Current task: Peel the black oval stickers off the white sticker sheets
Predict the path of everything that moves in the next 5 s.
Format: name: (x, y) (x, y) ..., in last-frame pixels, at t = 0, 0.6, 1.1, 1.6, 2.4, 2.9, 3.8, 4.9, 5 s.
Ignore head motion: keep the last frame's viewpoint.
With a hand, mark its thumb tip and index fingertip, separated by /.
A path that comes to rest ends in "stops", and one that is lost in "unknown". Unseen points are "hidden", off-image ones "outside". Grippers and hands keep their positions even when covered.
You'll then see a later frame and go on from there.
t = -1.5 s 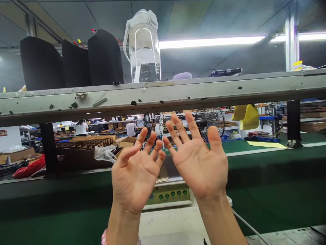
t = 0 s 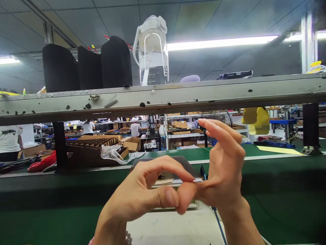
left hand: (182, 196)/(191, 180) (173, 211)/(183, 198) (170, 211)/(178, 194) (168, 202)/(162, 188) (175, 189)/(180, 179) (134, 137)/(166, 131) (163, 150)/(168, 158) (127, 131)/(162, 126) (128, 131)/(162, 127)
right hand: (170, 185)/(212, 122) (166, 178)/(191, 128) (163, 181)/(187, 128) (158, 205)/(182, 128) (171, 196)/(171, 137) (236, 147)/(194, 125) (232, 132)/(202, 127) (225, 132)/(200, 130) (223, 133)/(200, 130)

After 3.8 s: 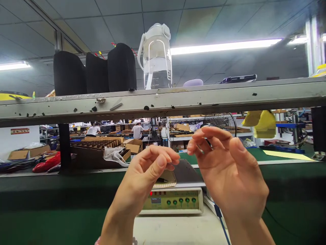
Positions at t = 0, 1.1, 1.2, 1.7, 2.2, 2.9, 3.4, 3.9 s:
left hand: (167, 153)/(172, 161) (132, 134)/(166, 130) (133, 134)/(166, 130) (120, 135)/(154, 124) (122, 139)/(168, 127) outside/(284, 188) (210, 176)/(217, 166) (195, 162)/(199, 156)
right hand: (237, 137)/(207, 132) (230, 137)/(205, 134) (228, 137)/(204, 134) (238, 131)/(214, 131) (249, 127)/(231, 126) (252, 128)/(220, 119) (248, 128)/(219, 114) (245, 135)/(209, 121)

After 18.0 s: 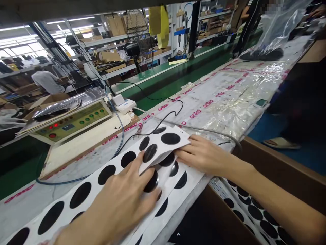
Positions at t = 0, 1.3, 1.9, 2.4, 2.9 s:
stack of white sheets with black oval stickers: (110, 180) (113, 173) (121, 167) (116, 170) (114, 173)
left hand: (150, 185)/(151, 171) (148, 188)/(151, 171) (158, 202)/(151, 168) (139, 176)/(143, 162) (139, 179)/(145, 162)
right hand: (178, 156)/(178, 155) (195, 167)/(187, 145) (181, 143)/(181, 129) (205, 127)/(193, 133) (201, 133)/(192, 137)

